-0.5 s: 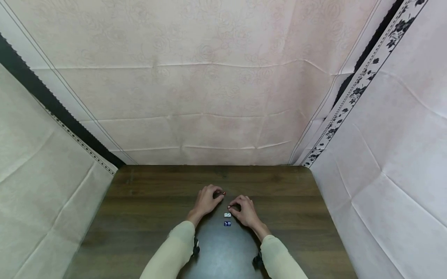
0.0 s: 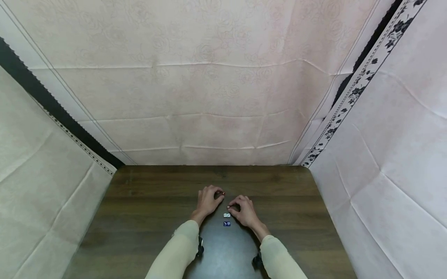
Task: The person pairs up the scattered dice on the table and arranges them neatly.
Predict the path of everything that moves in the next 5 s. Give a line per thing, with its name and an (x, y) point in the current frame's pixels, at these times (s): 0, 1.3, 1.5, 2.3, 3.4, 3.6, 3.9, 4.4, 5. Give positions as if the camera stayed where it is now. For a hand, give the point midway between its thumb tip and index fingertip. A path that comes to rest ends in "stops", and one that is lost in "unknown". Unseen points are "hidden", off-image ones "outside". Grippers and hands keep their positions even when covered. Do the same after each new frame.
red die: (223, 194) (223, 194) (224, 194) (221, 200) (225, 207) stops
left hand: (222, 194) (223, 195) (222, 195) (220, 200) (222, 207) stops

